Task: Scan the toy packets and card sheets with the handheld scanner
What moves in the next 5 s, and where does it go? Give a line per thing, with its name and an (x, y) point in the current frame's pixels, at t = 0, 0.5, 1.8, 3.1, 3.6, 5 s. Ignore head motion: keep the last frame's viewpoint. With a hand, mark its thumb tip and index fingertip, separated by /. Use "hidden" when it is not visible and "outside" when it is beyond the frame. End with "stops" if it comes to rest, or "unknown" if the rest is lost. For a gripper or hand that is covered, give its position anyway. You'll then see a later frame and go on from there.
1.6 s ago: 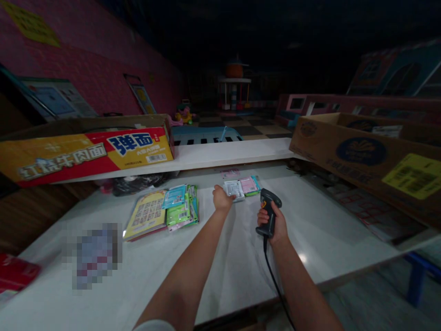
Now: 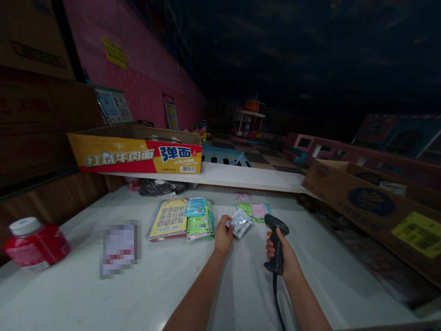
black handheld barcode scanner: (276, 241) (279, 240) (280, 238) (280, 235) (275, 253) (282, 242)
silver-white toy packet: (240, 222) (240, 223) (197, 214) stops
green toy packet: (244, 209) (244, 209) (244, 209) (240, 215) (238, 217) (180, 202)
left hand: (233, 227)/(233, 221) (234, 227)/(238, 224) (202, 234)/(200, 220) (236, 223)/(236, 223) (235, 225)/(235, 223) (175, 208)/(174, 204)
right hand: (275, 230)/(270, 236) (282, 231)/(276, 234) (283, 231)/(277, 233) (283, 227)/(275, 230) (269, 239)/(265, 244) (283, 234)/(278, 235)

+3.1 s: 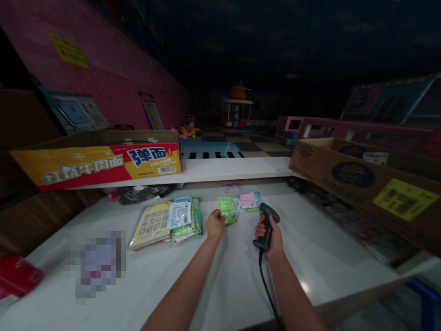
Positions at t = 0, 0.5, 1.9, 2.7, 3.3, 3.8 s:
black handheld barcode scanner: (267, 224) (261, 243) (270, 231) (270, 231) (268, 226) (269, 226)
green toy packet: (227, 210) (225, 212) (160, 208) (157, 216) stops
left hand: (224, 218)/(224, 219) (222, 221)/(221, 220) (153, 215)/(152, 211) (155, 232)/(161, 227) (226, 215)/(225, 211) (227, 218)/(222, 210)
right hand: (269, 215)/(262, 220) (254, 231)/(252, 236) (270, 223)/(266, 224) (270, 223)/(266, 224) (270, 217)/(265, 220) (270, 217)/(264, 221)

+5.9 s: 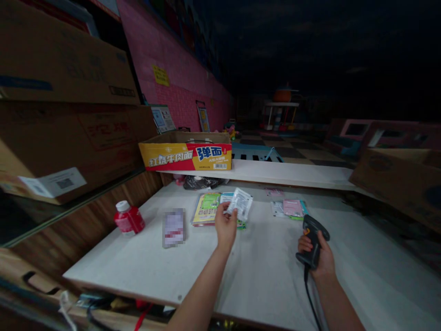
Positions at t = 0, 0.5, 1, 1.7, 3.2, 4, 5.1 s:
black handheld barcode scanner: (314, 239) (314, 240) (314, 237) (320, 234) (313, 260) (312, 241) (311, 240)
silver-white toy packet: (240, 203) (207, 207) (210, 206) (210, 206) (210, 206) (210, 206) hidden
pink toy packet: (292, 208) (292, 208) (292, 208) (293, 201) (265, 209) (259, 206) (211, 200)
left hand: (235, 210)/(231, 205) (203, 209)/(200, 206) (241, 206)/(241, 200) (296, 211)/(283, 201) (262, 221)/(263, 216) (253, 213)/(251, 214) (214, 207)/(217, 201)
right hand: (315, 232)/(309, 232) (314, 233)/(308, 232) (317, 228)/(310, 229) (326, 228)/(317, 227) (303, 246)/(302, 254) (314, 233)/(307, 233) (314, 232)/(306, 231)

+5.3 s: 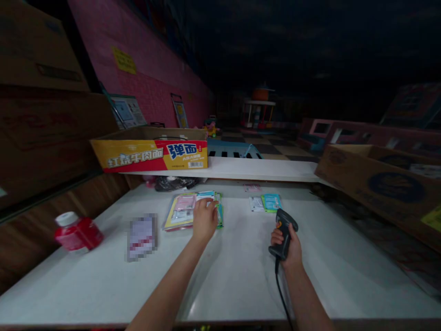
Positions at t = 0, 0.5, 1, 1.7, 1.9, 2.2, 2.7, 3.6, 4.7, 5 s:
black handheld barcode scanner: (285, 232) (288, 230) (288, 230) (288, 229) (288, 230) (277, 234) (286, 243) (285, 236) (286, 236) (289, 233)
silver-white toy packet: (256, 203) (257, 201) (254, 204) (252, 203) (248, 213) (247, 217) (248, 217) (235, 212) (184, 206) (184, 207)
left hand: (215, 209)/(219, 203) (259, 213)/(258, 206) (256, 211)/(244, 207) (251, 215)/(245, 203) (247, 219)/(243, 213) (243, 216)/(242, 211) (241, 217)/(243, 210) (230, 218)/(229, 212) (190, 214)/(187, 207) (232, 212)/(233, 205)
right hand: (287, 223)/(281, 225) (294, 222)/(286, 223) (293, 222)/(285, 223) (293, 222)/(284, 223) (292, 222)/(283, 224) (276, 221)/(269, 227) (277, 232)/(278, 239) (287, 228)/(280, 226) (287, 228)/(281, 227) (293, 226)/(285, 225)

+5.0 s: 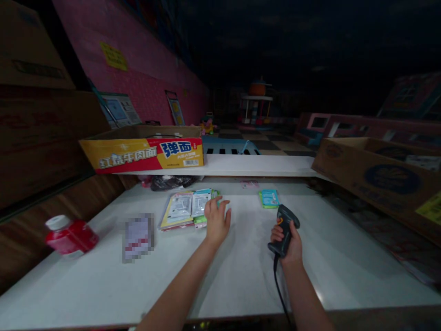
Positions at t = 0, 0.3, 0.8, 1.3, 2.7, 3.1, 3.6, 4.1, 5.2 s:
blue toy packet: (269, 197) (269, 197) (272, 195) (248, 203) (241, 207) (216, 195) (191, 202) (189, 202) (186, 200)
left hand: (228, 210)/(229, 203) (256, 207)/(258, 203) (270, 202)/(260, 198) (246, 209)/(240, 208) (238, 216)/(238, 213) (212, 207)/(213, 203) (184, 206)/(183, 203) (199, 214)/(197, 205) (263, 202)/(258, 201)
right hand: (289, 221)/(281, 221) (298, 222)/(289, 221) (297, 220)/(288, 220) (292, 220)/(283, 220) (284, 220)/(278, 222) (284, 222)/(278, 221) (284, 223)/(279, 222) (284, 222)/(279, 222) (297, 218)/(288, 218)

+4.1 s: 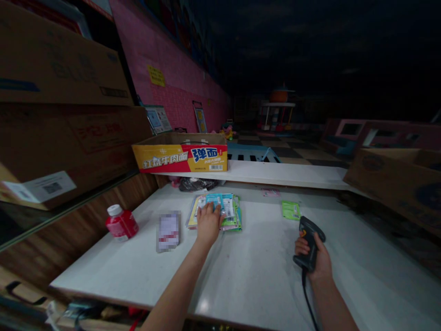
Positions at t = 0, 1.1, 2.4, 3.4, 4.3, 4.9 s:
black handheld barcode scanner: (310, 241) (318, 238) (304, 252) (309, 241) (312, 239) (318, 237)
green toy packet: (291, 211) (287, 203) (262, 209) (225, 193) (222, 200) (222, 201)
left hand: (222, 215)/(220, 207) (286, 210)/(280, 208) (259, 217)/(257, 217) (220, 202)/(220, 201) (242, 213)/(244, 208) (293, 215)/(293, 208)
right hand: (310, 234)/(304, 233) (325, 231)/(314, 230) (298, 235)/(294, 244) (312, 232)/(305, 232) (315, 231)/(308, 232) (327, 231)/(316, 230)

